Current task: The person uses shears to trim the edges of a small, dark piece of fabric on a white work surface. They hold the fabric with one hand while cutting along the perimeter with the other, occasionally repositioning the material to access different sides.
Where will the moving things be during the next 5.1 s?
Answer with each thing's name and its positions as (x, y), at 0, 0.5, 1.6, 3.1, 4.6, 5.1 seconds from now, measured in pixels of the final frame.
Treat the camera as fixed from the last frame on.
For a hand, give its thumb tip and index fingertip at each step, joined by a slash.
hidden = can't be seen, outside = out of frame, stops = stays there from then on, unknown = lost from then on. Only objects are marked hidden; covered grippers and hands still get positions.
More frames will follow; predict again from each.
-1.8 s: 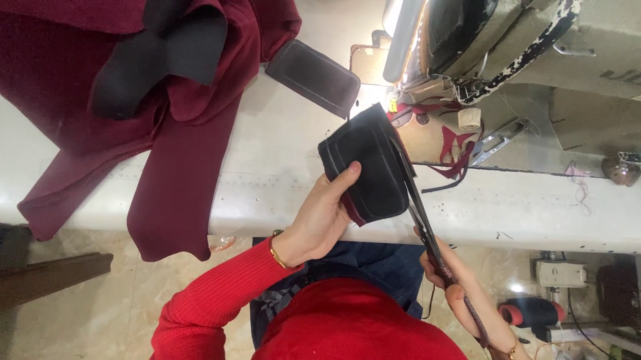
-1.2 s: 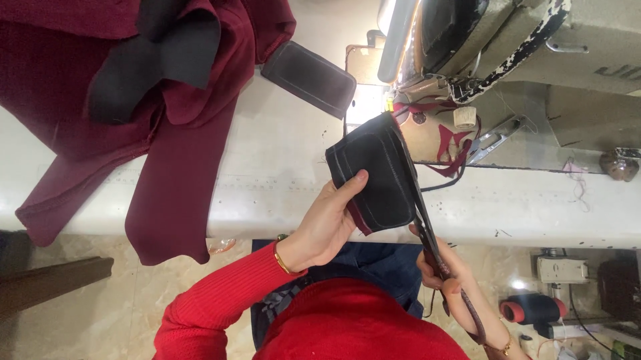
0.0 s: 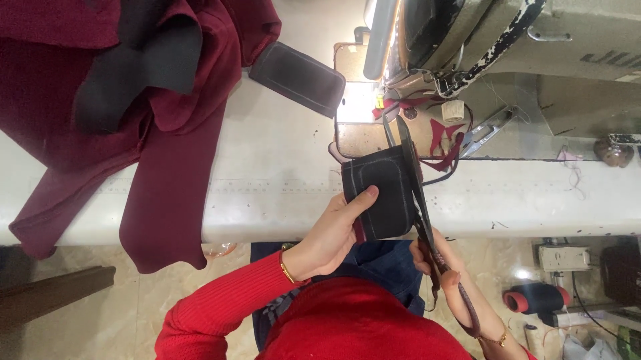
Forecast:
black fabric flap with maroon backing: (379, 194) (377, 194) (372, 192) (353, 187) (352, 190) (347, 190)
maroon and black fabric offcut: hidden hidden hidden (404, 172) (404, 190) (387, 206)
left hand: (373, 188)/(391, 183) (372, 188)/(390, 185) (361, 180)/(382, 178) (350, 176)/(366, 190) (360, 180)/(370, 194) (359, 179)/(368, 192)
right hand: (454, 271)/(402, 228) (457, 273)/(405, 222) (458, 275)/(406, 226) (452, 279)/(407, 232) (459, 284)/(408, 236) (447, 274)/(409, 240)

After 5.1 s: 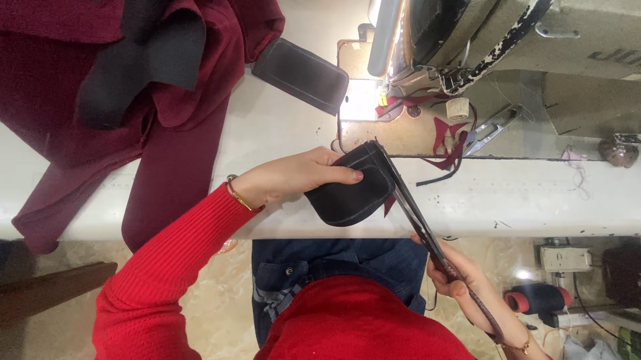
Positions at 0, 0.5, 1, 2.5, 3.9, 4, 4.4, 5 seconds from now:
large tailor's shears: (429, 240) (432, 242) (427, 247) (496, 152) (464, 241) (471, 254) (465, 260) (452, 244)
black fabric flap with maroon backing: (351, 186) (347, 196) (320, 180) (335, 112) (362, 156) (363, 158) (378, 163) (380, 164)
maroon and black fabric offcut: (390, 203) (388, 190) (442, 128) stops
left hand: (362, 174)/(371, 188) (361, 182)/(365, 191) (343, 183)/(380, 136) (322, 119)/(306, 119) (383, 210)/(384, 189) (382, 202)/(382, 189) (391, 198)/(397, 195) (386, 201)/(399, 199)
right hand: (449, 271)/(412, 237) (469, 277)/(410, 238) (474, 272)/(408, 242) (473, 163)/(492, 127) (521, 254)/(459, 237) (525, 270)/(453, 247) (509, 280)/(440, 258) (464, 265)/(440, 227)

